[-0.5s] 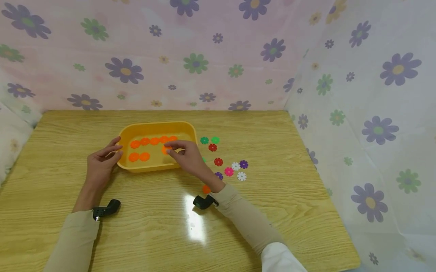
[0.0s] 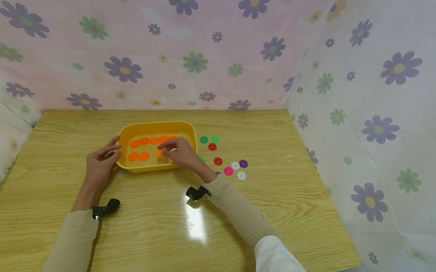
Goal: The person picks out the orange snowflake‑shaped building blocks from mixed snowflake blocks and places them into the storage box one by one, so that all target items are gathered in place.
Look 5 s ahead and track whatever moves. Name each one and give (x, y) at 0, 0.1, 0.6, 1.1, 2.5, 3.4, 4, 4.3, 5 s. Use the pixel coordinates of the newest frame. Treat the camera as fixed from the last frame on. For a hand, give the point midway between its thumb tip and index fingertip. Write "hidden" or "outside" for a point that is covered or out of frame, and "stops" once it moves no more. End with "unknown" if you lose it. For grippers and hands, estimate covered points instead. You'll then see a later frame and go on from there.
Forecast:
orange snowflake block: (160, 152) (159, 154) (157, 159) (155, 159) stops
right hand: (162, 152) (162, 153) (160, 157) (158, 159) (157, 156) (157, 157) (156, 158) (155, 148) (193, 127)

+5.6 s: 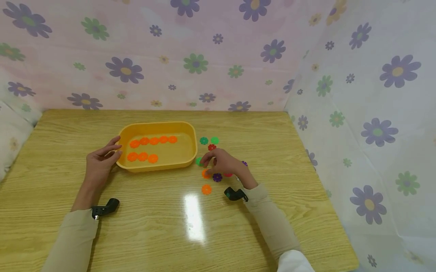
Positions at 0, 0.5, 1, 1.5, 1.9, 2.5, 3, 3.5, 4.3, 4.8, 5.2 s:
orange snowflake block: (206, 174) (205, 174) (205, 172) (205, 172) (205, 172) (199, 172) (192, 174) (185, 169) (175, 152) (174, 146) (173, 149)
right hand: (206, 169) (207, 175) (208, 175) (207, 174) (207, 171) (201, 173) (194, 175) (188, 173) (179, 153) (175, 147) (174, 149)

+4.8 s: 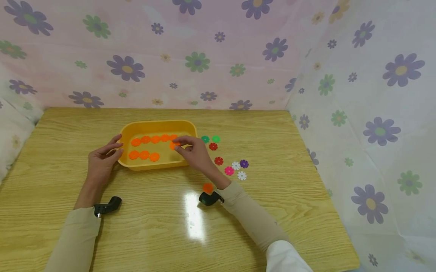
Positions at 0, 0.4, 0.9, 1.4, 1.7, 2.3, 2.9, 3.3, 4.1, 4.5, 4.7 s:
orange snowflake block: (175, 145) (174, 148) (169, 154) (165, 156) stops
right hand: (176, 145) (175, 148) (173, 152) (167, 157) (167, 158) (166, 157) (167, 158) (161, 147) (181, 160) (199, 184) (206, 188)

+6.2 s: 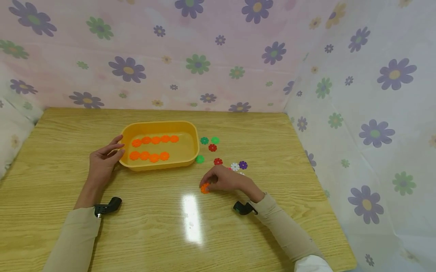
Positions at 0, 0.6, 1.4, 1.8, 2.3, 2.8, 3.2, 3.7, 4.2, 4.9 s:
orange snowflake block: (205, 188) (203, 191) (187, 162) (177, 146) (174, 152) (174, 154) stops
right hand: (206, 190) (205, 190) (190, 165) (179, 148) (178, 155) stops

